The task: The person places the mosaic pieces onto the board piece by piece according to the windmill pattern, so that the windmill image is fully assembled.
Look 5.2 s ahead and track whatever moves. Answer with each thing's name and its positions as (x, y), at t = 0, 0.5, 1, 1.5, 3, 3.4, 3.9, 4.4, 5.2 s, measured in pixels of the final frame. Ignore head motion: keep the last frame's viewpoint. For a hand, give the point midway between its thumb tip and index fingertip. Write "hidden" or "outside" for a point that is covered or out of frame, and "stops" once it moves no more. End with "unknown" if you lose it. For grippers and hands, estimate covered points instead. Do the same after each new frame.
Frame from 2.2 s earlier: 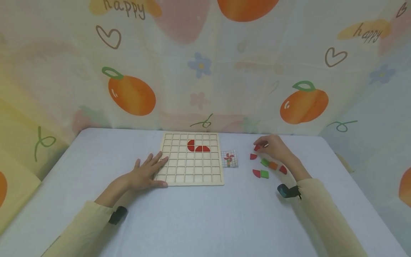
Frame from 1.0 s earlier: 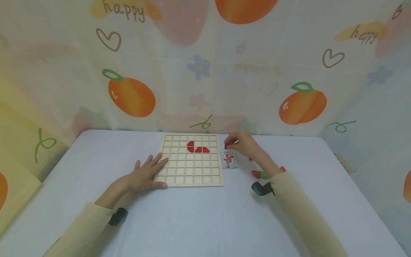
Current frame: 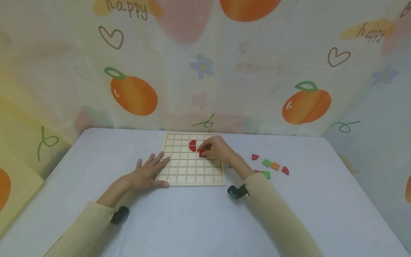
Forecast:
red quarter-circle mosaic piece: (255, 157) (255, 157) (255, 157) (255, 157) (254, 156) (254, 155) (252, 155) (247, 150) (222, 151)
right hand: (196, 152) (194, 153) (195, 155) (198, 153) (247, 156) (248, 156) (248, 154) (243, 148) (218, 150)

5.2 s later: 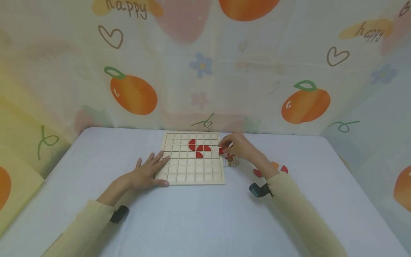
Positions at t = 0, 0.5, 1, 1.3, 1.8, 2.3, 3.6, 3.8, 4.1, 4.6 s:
red quarter-circle mosaic piece: (222, 151) (205, 156) (197, 160) stops
right hand: (217, 149) (201, 154) (194, 157) (194, 158) (194, 159) (194, 159) (227, 150) (235, 152) (249, 153) (269, 158)

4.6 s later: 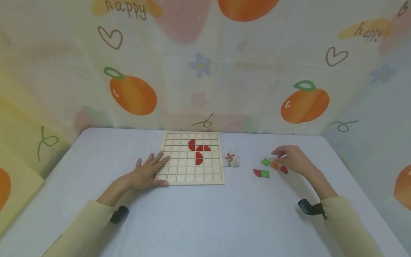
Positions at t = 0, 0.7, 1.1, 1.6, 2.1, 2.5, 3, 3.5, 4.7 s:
red quarter-circle mosaic piece: (284, 169) (284, 168) (284, 166) (281, 162) (266, 154) (250, 152) (232, 152) (213, 153) (191, 154)
right hand: (268, 158) (276, 167) (275, 167) (273, 160) (259, 153) (245, 150) (228, 150) (209, 151) (189, 150)

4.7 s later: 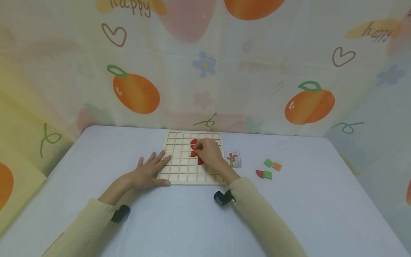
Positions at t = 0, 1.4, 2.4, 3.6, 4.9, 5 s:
red quarter-circle mosaic piece: (260, 173) (260, 173) (260, 173) (260, 172) (233, 160) (229, 159)
right hand: (191, 150) (188, 152) (228, 157) (252, 172) (228, 158) (224, 157)

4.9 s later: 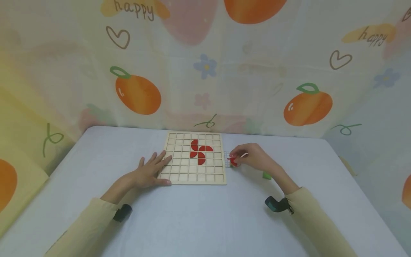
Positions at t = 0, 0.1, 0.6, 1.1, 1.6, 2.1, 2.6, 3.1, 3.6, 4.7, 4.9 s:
red quarter-circle mosaic piece: (233, 161) (229, 160) (208, 154) (195, 150) (186, 153) stops
right hand: (228, 159) (224, 158) (204, 152) (191, 150) (182, 150) (181, 150) (182, 151) (183, 150) (187, 150) (207, 149) (216, 149)

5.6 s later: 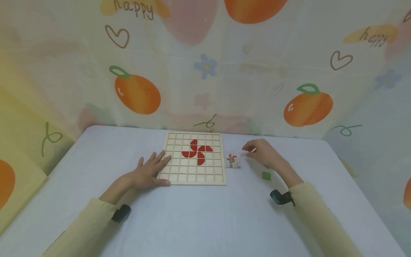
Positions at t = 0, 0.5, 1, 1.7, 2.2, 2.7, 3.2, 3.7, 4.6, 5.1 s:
green square mosaic piece: (267, 164) (267, 164) (267, 164) (262, 160) (245, 154) (228, 154) (212, 158) (198, 160) (192, 162) (193, 162)
right hand: (241, 153) (258, 156) (260, 162) (258, 157) (241, 152) (224, 153) (207, 156) (194, 158) (188, 159) (197, 155)

